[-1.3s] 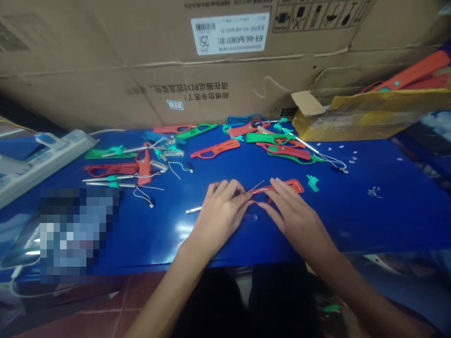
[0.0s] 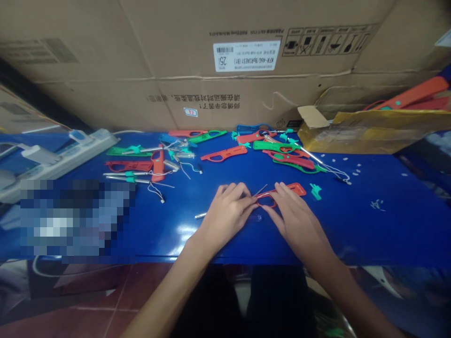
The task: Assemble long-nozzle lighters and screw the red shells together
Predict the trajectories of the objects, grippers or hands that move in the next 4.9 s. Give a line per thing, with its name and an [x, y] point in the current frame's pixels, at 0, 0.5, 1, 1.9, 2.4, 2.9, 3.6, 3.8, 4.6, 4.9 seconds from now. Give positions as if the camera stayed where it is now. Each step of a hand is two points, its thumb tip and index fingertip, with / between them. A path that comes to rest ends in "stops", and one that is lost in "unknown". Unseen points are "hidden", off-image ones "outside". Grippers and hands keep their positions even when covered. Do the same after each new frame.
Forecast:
metal nozzle with green collar: [204, 215] [203, 218] [205, 215] [217, 208] [224, 205] hidden hidden hidden hidden [194, 205]
left hand: [258, 205]/[258, 202] [258, 207]/[259, 203] [259, 207]/[259, 204] [273, 197]/[266, 195] [269, 194]/[268, 198] [267, 195]/[264, 199] [269, 196]/[265, 201] [269, 196]/[265, 200] [267, 198]/[264, 200] [264, 195]/[265, 198]
right hand: [266, 207]/[268, 193] [264, 209]/[269, 193] [264, 208]/[270, 197] [285, 205]/[280, 199] [282, 205]/[272, 201] [280, 206]/[270, 200] [279, 208]/[269, 200] [277, 208]/[269, 201] stops

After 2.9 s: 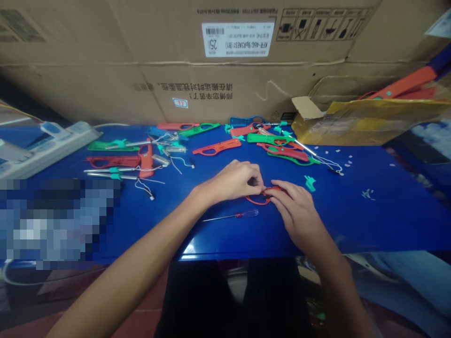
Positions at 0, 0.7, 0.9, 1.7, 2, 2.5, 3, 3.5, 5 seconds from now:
metal nozzle with green collar: hidden hidden hidden hidden [186, 201] [199, 197] [212, 193] hidden hidden
left hand: [262, 188]/[259, 192] [265, 189]/[260, 194] [264, 189]/[260, 193] [262, 190]/[260, 193] [260, 188]/[260, 191] [267, 182]/[264, 184] [239, 190]/[235, 187] [240, 194]/[235, 196] [238, 190]/[235, 192]
right hand: [275, 198]/[265, 193] [275, 200]/[264, 193] [272, 201]/[264, 194] [272, 200]/[264, 193] [271, 200]/[265, 194] [266, 201]/[264, 195] stops

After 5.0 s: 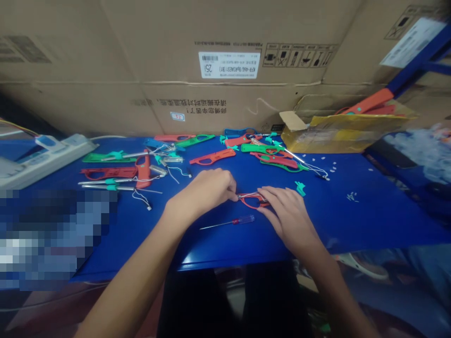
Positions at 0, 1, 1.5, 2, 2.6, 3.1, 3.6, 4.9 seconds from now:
red lighter shell half: [259, 199] [256, 199] [258, 198] [268, 196] [269, 195] [267, 194] [262, 193] [253, 181]
green plastic trigger: [300, 188] [300, 188] [300, 188] [298, 179] [295, 169] [274, 182] [257, 187] [253, 176]
left hand: [234, 197]/[231, 199] [235, 200]/[232, 201] [236, 202]/[231, 201] [246, 203]/[236, 196] [256, 173]/[247, 181] [244, 201]/[239, 200] [243, 201]/[234, 198] [239, 181]/[241, 182]
right hand: [258, 207]/[256, 193] [256, 211]/[250, 197] [252, 217]/[248, 198] [279, 206]/[273, 194] [293, 173]/[286, 166] [272, 183]/[270, 179] [255, 182]/[261, 184] [255, 181]/[260, 181]

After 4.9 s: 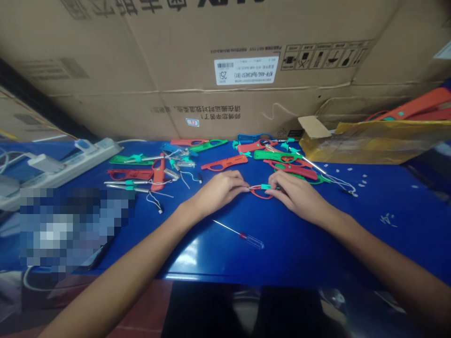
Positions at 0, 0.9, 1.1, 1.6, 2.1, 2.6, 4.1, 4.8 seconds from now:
green plastic trigger: [266, 187] [268, 186] [272, 177] [266, 178] [263, 189] [260, 187] [253, 191] [254, 190]
left hand: [250, 191]/[253, 192] [249, 192]/[249, 192] [247, 188]/[245, 191] [244, 189]/[243, 187] [257, 188]/[261, 184] [253, 187]/[255, 186] [248, 190]/[245, 189] [251, 191]/[249, 189]
right hand: [268, 192]/[274, 193] [269, 189]/[273, 188] [273, 182]/[275, 180] [271, 184]/[270, 178] [264, 195]/[266, 192] [278, 192]/[275, 186] [269, 196]/[263, 194] [269, 195]/[263, 193]

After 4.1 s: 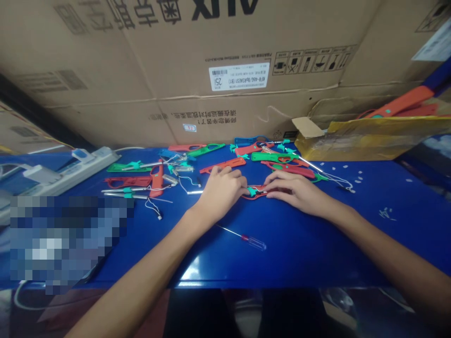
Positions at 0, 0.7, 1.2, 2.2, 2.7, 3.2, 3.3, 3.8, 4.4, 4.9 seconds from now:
left hand: [248, 191]/[244, 190] [250, 191]/[248, 190] [250, 187]/[247, 188] [250, 187]/[247, 188] [252, 189]/[249, 190] [248, 187]/[252, 189] [248, 186]/[252, 187] [249, 183]/[252, 186] [251, 187]/[250, 187] [249, 184]/[249, 181]
right hand: [268, 195]/[262, 194] [268, 194]/[262, 192] [268, 195]/[263, 193] [268, 193]/[263, 193] [268, 194]/[261, 191] [268, 195]/[259, 187] [268, 195]/[259, 187] [268, 195]/[260, 187] [268, 195]/[260, 186] [262, 201]/[252, 188]

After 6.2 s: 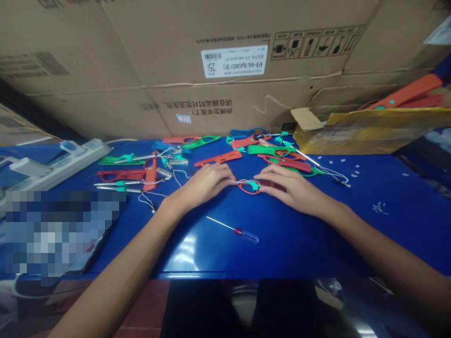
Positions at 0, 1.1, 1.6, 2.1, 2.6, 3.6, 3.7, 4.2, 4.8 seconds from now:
small clear gas tank: hidden hidden hidden hidden hidden [248, 130] [230, 146] [245, 165] [246, 168]
left hand: [237, 183]/[237, 185] [235, 182]/[245, 185] [238, 187]/[248, 186] [238, 188]/[246, 188] [241, 187]/[247, 178] [231, 167]/[232, 155] [237, 169]/[237, 157] [252, 177]/[254, 165] [251, 177]/[248, 177]
right hand: [263, 190]/[250, 181] [263, 187]/[253, 188] [261, 191]/[252, 187] [261, 191]/[253, 189] [267, 185]/[257, 181] [243, 135]/[241, 133] [232, 147]/[226, 141] [251, 169]/[239, 161] [311, 178]/[326, 179]

